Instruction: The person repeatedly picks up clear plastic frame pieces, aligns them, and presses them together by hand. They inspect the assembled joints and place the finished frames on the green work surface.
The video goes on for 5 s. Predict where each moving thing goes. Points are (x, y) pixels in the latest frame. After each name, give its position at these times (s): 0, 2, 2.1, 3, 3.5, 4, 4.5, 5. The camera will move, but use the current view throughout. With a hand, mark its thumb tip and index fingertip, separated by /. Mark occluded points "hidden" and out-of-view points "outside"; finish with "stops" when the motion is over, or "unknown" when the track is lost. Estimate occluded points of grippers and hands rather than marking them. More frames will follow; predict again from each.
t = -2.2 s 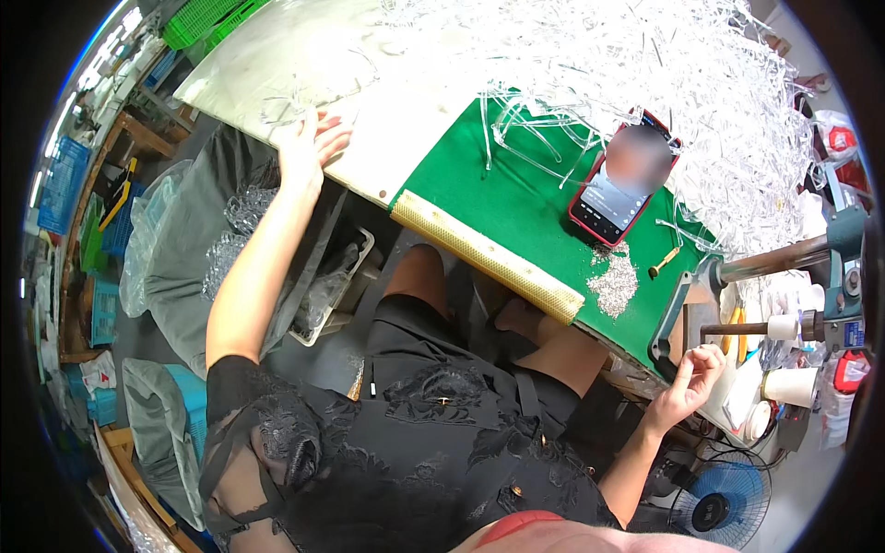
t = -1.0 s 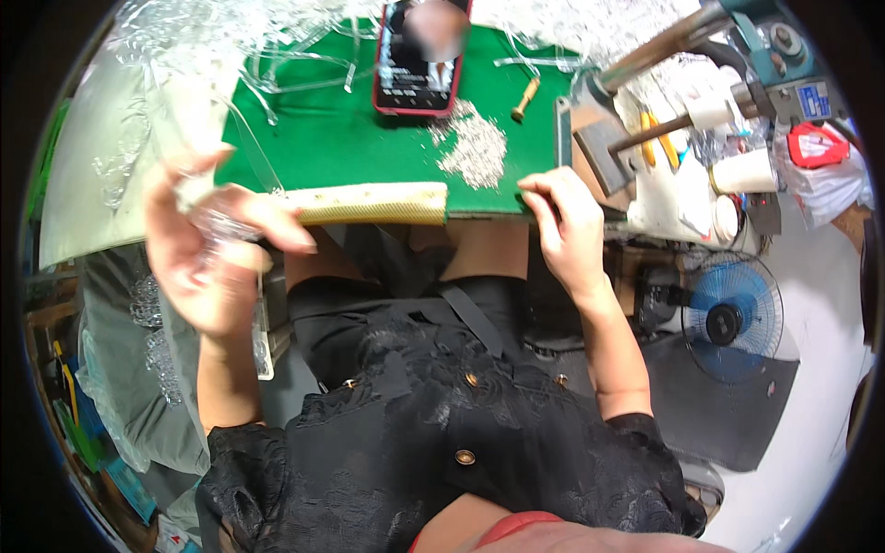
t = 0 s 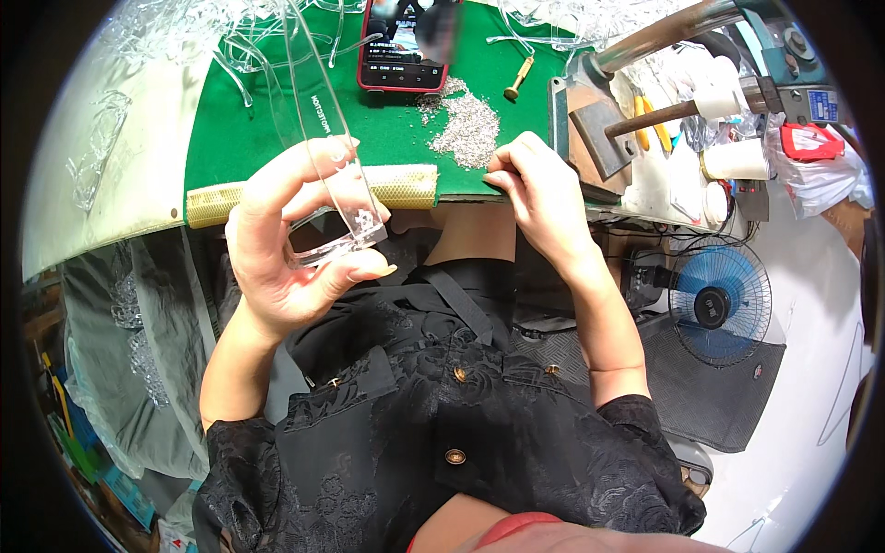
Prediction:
clear plastic eyeglass frame: (329, 214) (564, 219) (564, 219) (576, 218) (634, 159) (700, 120) (690, 105) (679, 123)
left hand: (385, 280)/(311, 132) (557, 272)/(567, 149) (558, 273)/(566, 150) (566, 268)/(578, 148) (610, 195)/(633, 105) (668, 142)/(675, 131) (676, 135)/(679, 126) (643, 154)/(664, 122)
right hand: (496, 175)/(503, 170) (575, 216)/(589, 204) (576, 217)/(590, 204) (580, 230)/(604, 204) (652, 200)/(635, 147) (718, 125)/(709, 131) unknown

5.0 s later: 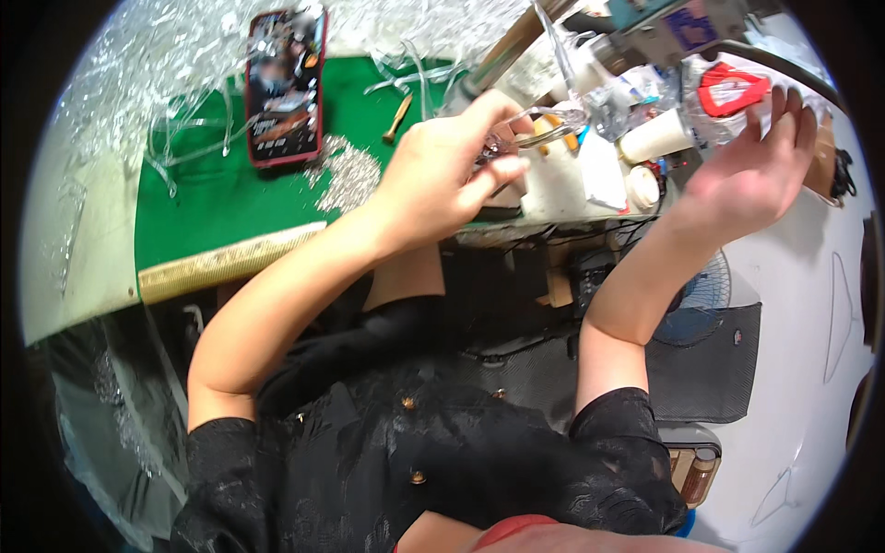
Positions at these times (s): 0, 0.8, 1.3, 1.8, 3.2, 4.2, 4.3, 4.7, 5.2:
clear plastic eyeglass frame: (539, 122) (165, 315) (195, 296) (199, 295) (404, 245) (406, 240) (408, 240) (408, 236) (434, 172)
left hand: (508, 165)/(523, 127) (152, 316)/(159, 252) (200, 345)/(200, 215) (204, 342)/(212, 214) (437, 292)/(406, 184) (428, 282)/(413, 190) (431, 285)/(413, 191) (425, 284)/(410, 176) (467, 215)/(439, 117)
right hand: (779, 128)/(792, 105) (397, 214)/(389, 207) (388, 216)/(386, 206) (388, 215)/(389, 210) (402, 249)/(417, 223) (406, 244)/(415, 214) (407, 246)/(418, 212) (403, 224)/(435, 190) (455, 198)/(438, 168)

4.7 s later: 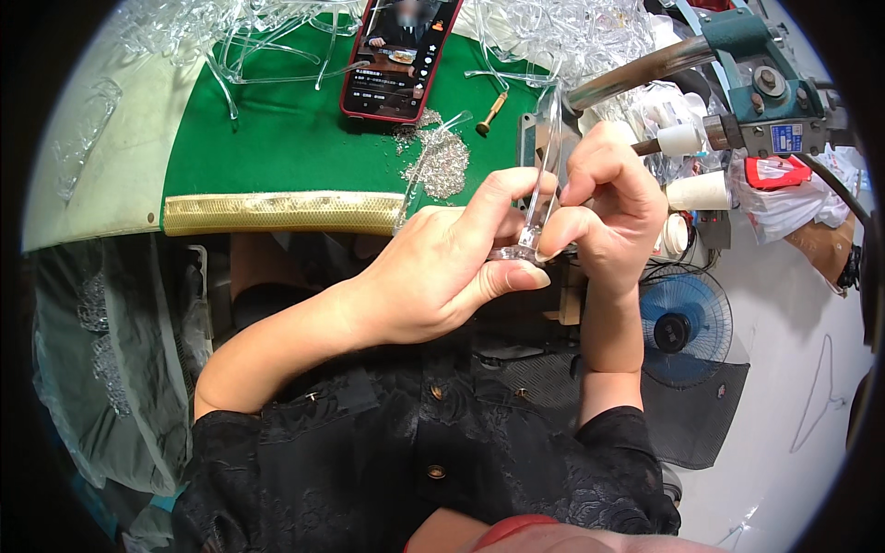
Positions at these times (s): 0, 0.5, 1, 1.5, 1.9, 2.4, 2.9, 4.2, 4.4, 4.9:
clear plastic eyeglass frame: (523, 232) (545, 177) (642, 158) (650, 150) (657, 155) (484, 164) (46, 211) (76, 147) stops
hand press lever with red knob: (837, 182) (837, 182) (837, 182) (837, 182) (807, 255) (836, 184) stops
left hand: (545, 284)/(536, 175) (582, 228)/(575, 129) (622, 192)/(605, 179) (640, 171)/(621, 166) (652, 179)/(632, 176) (496, 205)/(506, 185) (58, 206)/(73, 187) unknown
right hand: (525, 220)/(566, 198) (581, 211)/(562, 176) (682, 170)/(672, 163) (696, 148)/(696, 144) (821, 269)/(825, 244) (722, 207)/(745, 196) (594, 191)/(601, 183) (470, 229)/(469, 213) (459, 243)/(457, 206) (483, 207)/(483, 196)

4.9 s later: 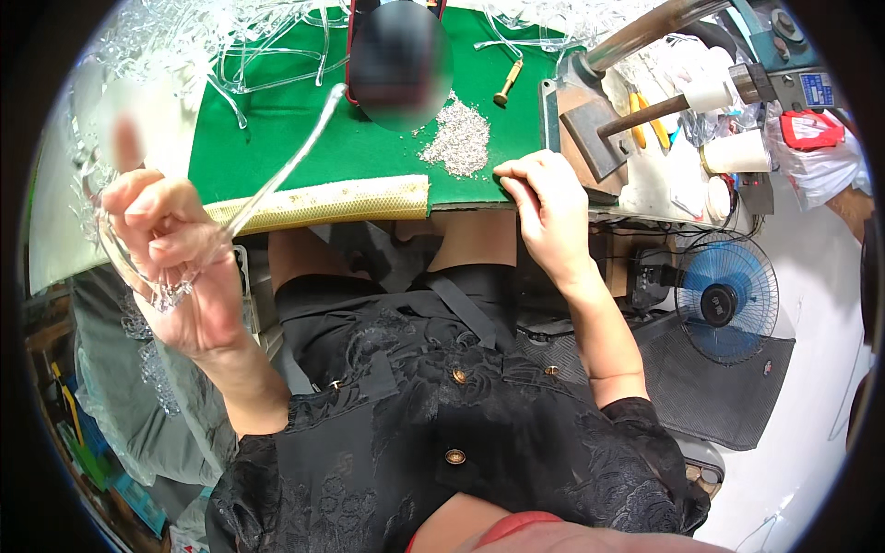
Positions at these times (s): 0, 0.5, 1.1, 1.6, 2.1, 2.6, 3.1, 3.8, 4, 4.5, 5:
clear plastic eyeglass frame: (180, 263) (258, 238) (275, 182) (264, 196) (383, 265) (543, 224) (538, 220) (539, 215) (540, 214) (542, 212) (545, 209)
left hand: (114, 221)/(134, 121) (169, 250)/(230, 222) (312, 205)/(243, 92) (301, 210)/(248, 106) (420, 320)/(357, 119) (545, 278)/(553, 142) (538, 269)/(549, 141) (542, 266)/(548, 135) (542, 263)/(547, 131) (543, 264)/(549, 139) (545, 263)/(553, 139)
right hand: (510, 181)/(509, 170) (496, 173)/(497, 169) (500, 173)/(500, 171) (489, 183)/(499, 172) (513, 176)/(516, 175) (546, 236)/(568, 209) (543, 226)/(562, 203) (543, 215)/(564, 199) (549, 212)/(568, 195) (545, 221)/(563, 195) (551, 214)/(568, 193)

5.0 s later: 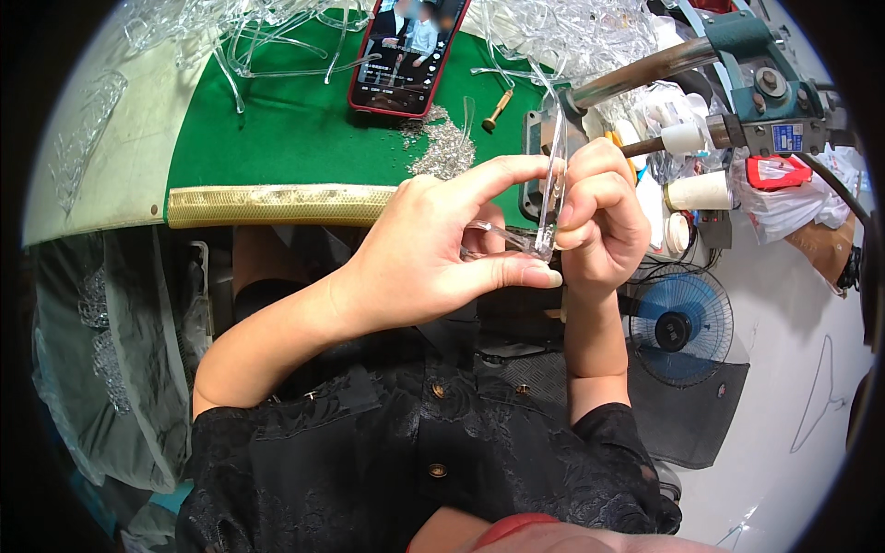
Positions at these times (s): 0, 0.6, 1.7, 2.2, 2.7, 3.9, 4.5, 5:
clear plastic eyeglass frame: (534, 228) (529, 223) (526, 210) (531, 204) (605, 172) (664, 157) (476, 169) (210, 245)
hand press lever with red knob: (835, 181) (835, 181) (835, 181) (835, 181) (835, 181) (827, 275) hidden hidden
left hand: (528, 278)/(546, 167) (522, 274)/(539, 159) (530, 249)/(543, 141) (521, 246)/(536, 139) (593, 205)/(614, 119) (649, 172)/(651, 168) (423, 207)/(513, 123) (152, 230)/(183, 169)
right hand: (543, 232)/(556, 215) (538, 222)/(550, 207) (501, 255)/(551, 182) (512, 240)/(561, 173) (632, 199)/(618, 155) (797, 285)/(807, 265) (523, 202)/(522, 193) (476, 195)/(473, 191)

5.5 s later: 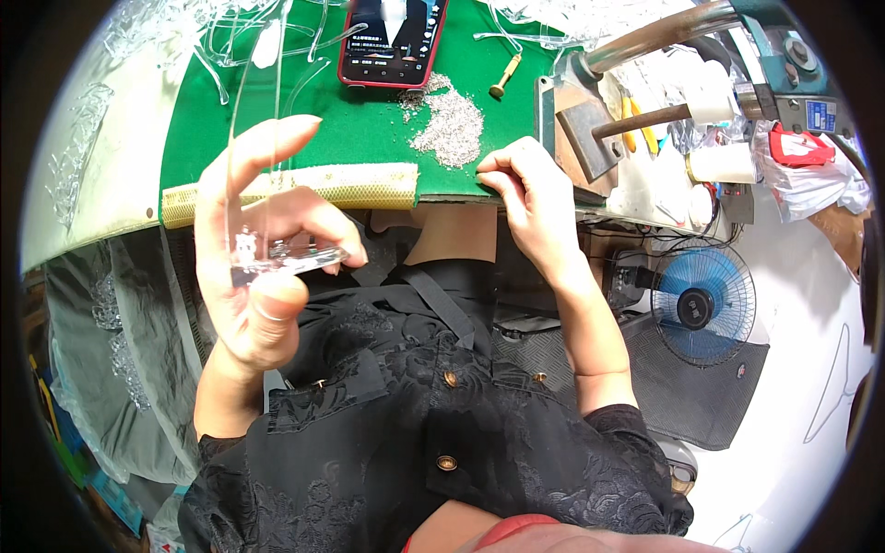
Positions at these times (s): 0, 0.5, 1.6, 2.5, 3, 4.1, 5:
clear plastic eyeglass frame: (274, 235) (315, 249) (290, 251) (372, 236) (441, 240) (519, 218) (517, 216)
left hand: (272, 297)/(273, 119) (324, 331)/(296, 124) (298, 345)/(276, 115) (393, 316)/(357, 113) (473, 332)/(453, 147) (552, 280)/(533, 135) (551, 280)/(524, 138)
right hand: (485, 176)/(492, 168) (493, 160)/(497, 158) (480, 171)/(490, 167) (479, 167)/(490, 161) (486, 167)/(493, 159) (531, 204)/(555, 196) (528, 206)/(551, 198)

